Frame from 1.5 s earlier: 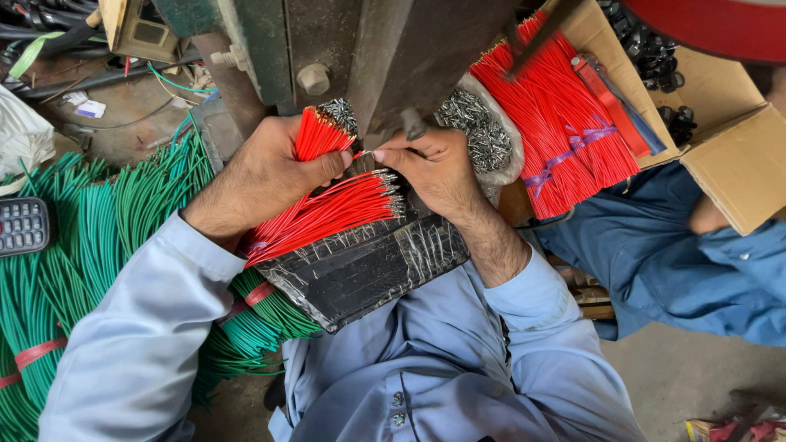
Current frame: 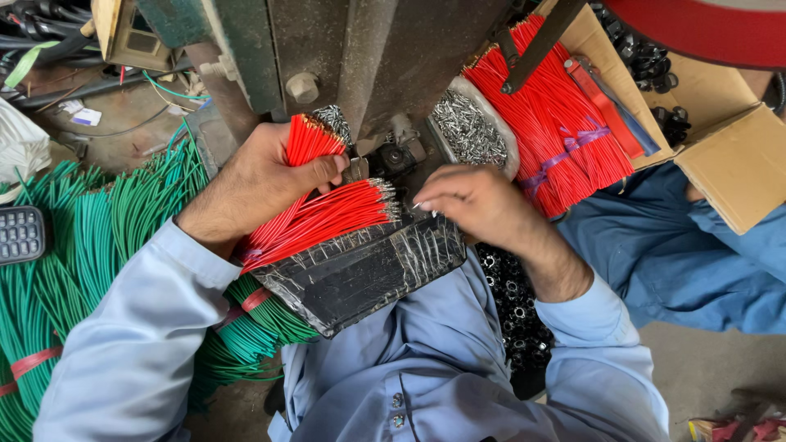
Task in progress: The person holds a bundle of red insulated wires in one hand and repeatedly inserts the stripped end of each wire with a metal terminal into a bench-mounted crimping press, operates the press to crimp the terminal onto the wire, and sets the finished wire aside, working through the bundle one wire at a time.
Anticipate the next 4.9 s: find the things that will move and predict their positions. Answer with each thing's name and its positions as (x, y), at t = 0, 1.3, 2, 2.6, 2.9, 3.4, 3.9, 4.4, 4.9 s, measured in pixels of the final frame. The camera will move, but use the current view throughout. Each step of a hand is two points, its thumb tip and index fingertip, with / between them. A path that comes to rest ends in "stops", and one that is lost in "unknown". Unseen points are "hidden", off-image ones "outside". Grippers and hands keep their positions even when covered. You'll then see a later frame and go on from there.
small metal terminal: (415, 205) (368, 156) (366, 157) hidden hidden hidden hidden hidden hidden
small metal terminal: hidden hidden hidden (410, 201) (413, 189) (370, 157) (365, 157) (373, 173) hidden
left hand: (342, 164)/(342, 167) (341, 166)/(341, 166) (339, 164)/(340, 166) (352, 179)/(345, 168) (345, 168)/(345, 165) (340, 167)/(344, 164) (341, 164)/(343, 165) (352, 174)/(347, 166) (345, 169)/(345, 166)
right hand: (431, 207)/(423, 202) (381, 152)/(383, 152) (379, 159)/(380, 158) (418, 200)/(416, 187) (421, 190)/(420, 183) (392, 158)/(391, 150) (379, 159)/(380, 159) (389, 176)/(382, 169) (419, 194)/(417, 186)

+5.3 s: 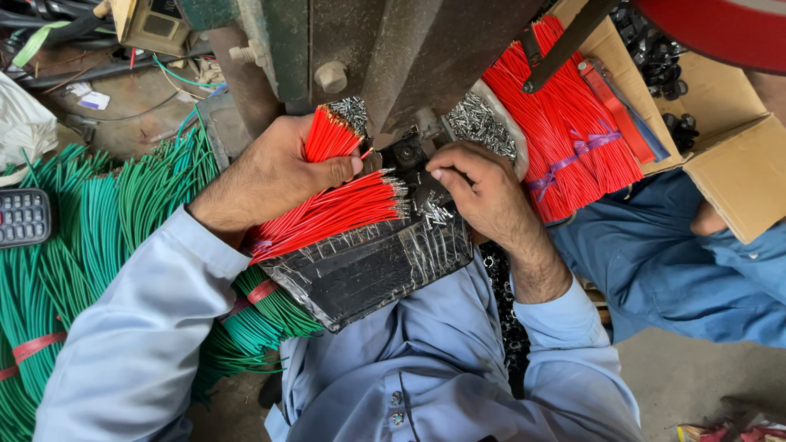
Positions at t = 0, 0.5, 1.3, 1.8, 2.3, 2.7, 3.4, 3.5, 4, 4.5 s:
small metal terminal: (429, 171) (384, 151) (375, 151) (377, 151) hidden hidden hidden hidden hidden hidden
small metal terminal: hidden hidden hidden hidden hidden (414, 175) (383, 150) (384, 149) (374, 151) hidden
right hand: (438, 172)/(433, 166) (401, 152)/(402, 141) (386, 152)/(385, 151) (387, 152)/(388, 152) (416, 175)/(408, 167) (421, 175)/(425, 165) (396, 155)/(395, 144) (394, 150)/(392, 147) (386, 152)/(387, 151) (405, 174)/(397, 165)

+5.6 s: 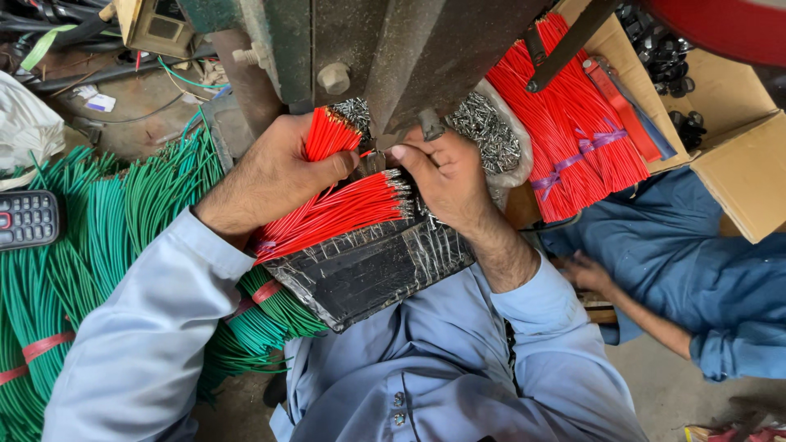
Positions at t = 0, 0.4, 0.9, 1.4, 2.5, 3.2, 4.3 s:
small metal terminal: hidden hidden (434, 181) (414, 152) (386, 168) hidden hidden
small metal terminal: hidden hidden hidden hidden hidden (425, 164) (380, 149)
left hand: (355, 159)/(354, 157) (354, 160)/(353, 157) (359, 175)/(353, 168) (357, 160)/(359, 158) (365, 171)/(362, 159) (364, 166)/(363, 159) (356, 155)/(354, 156)
right hand: (402, 152)/(402, 145) (393, 153)/(394, 152) (440, 175)/(435, 167) (425, 152)/(422, 148) (410, 175)/(401, 169) (433, 161)/(427, 157) (391, 151)/(389, 150)

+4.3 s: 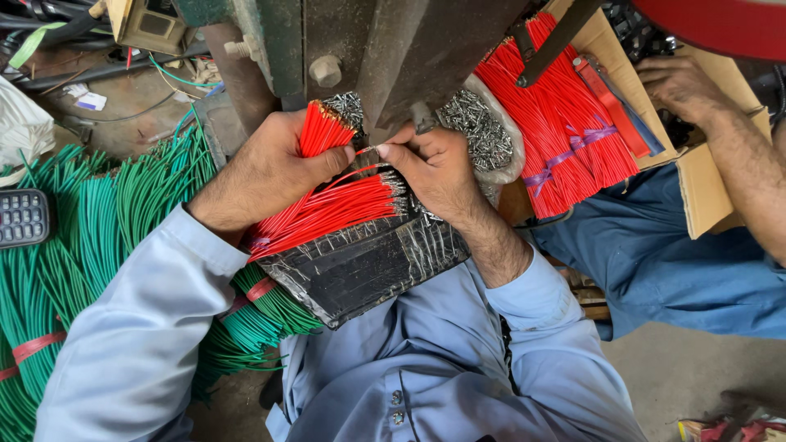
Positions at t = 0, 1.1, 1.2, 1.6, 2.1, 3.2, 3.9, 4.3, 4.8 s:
small metal terminal: hidden (424, 189) (423, 186) (442, 186) (432, 182) (375, 151) hidden hidden hidden
small metal terminal: hidden hidden hidden hidden hidden hidden (425, 175) (381, 149) (380, 155)
right hand: (385, 149)/(383, 148) (435, 191)/(435, 182) (435, 190)/(435, 181) (448, 190)/(449, 176) (439, 180)/(440, 173) (387, 150)/(390, 152) (433, 173)/(431, 168) (395, 149)/(397, 140) (388, 151)/(385, 154)

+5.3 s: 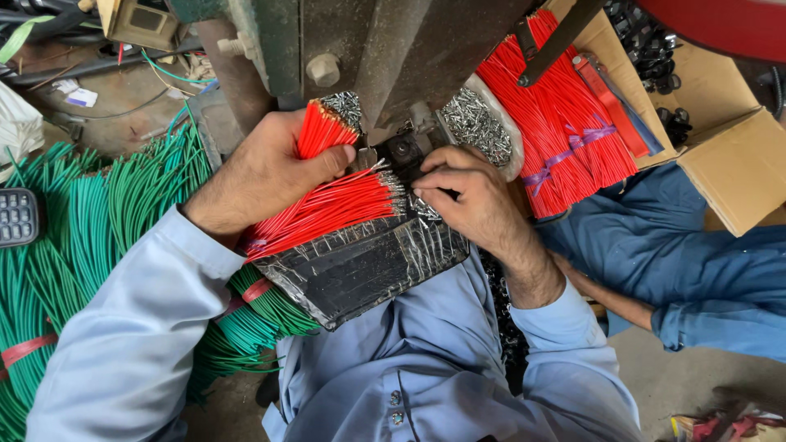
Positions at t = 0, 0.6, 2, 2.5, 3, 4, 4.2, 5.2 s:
small metal terminal: (414, 189) (378, 147) hidden hidden hidden hidden hidden hidden
small metal terminal: hidden hidden (430, 181) (378, 148) (371, 149) hidden hidden hidden
small metal terminal: hidden hidden hidden hidden hidden (422, 189) (422, 174) (383, 146)
right hand: (424, 193)/(419, 184) (394, 148)/(392, 141) (437, 184)/(442, 179) (409, 151)/(403, 141) (385, 151)/(386, 151) (428, 191)/(430, 181) (427, 176)/(425, 170) (397, 145)/(394, 143)

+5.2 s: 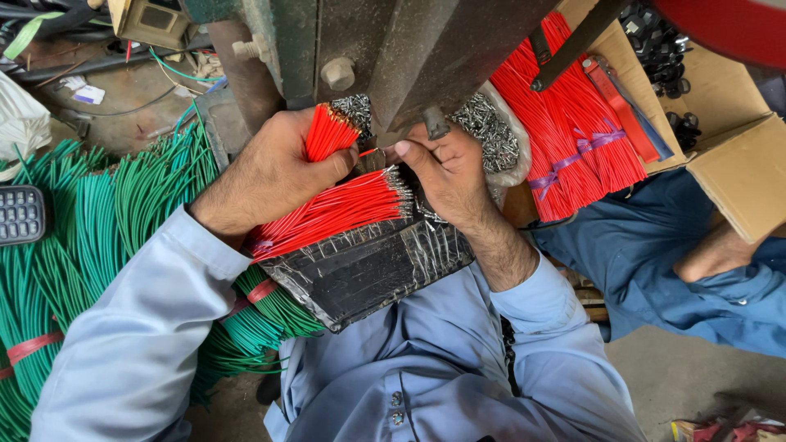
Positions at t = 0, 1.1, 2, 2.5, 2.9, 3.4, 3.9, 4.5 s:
small metal terminal: (389, 147) (378, 149) (377, 148) (376, 148) (383, 165) hidden hidden hidden
left hand: (347, 159)/(347, 150) (349, 157)/(346, 147) (351, 156)/(346, 148) (347, 158)/(347, 149) (362, 168)/(359, 157) stops
right hand: (404, 146)/(401, 144) (389, 149)/(391, 150) (390, 148)/(390, 148) (390, 149)/(389, 147) (409, 166)/(404, 160) (481, 143)/(477, 137) (441, 188)/(433, 181) (437, 194)/(441, 183)

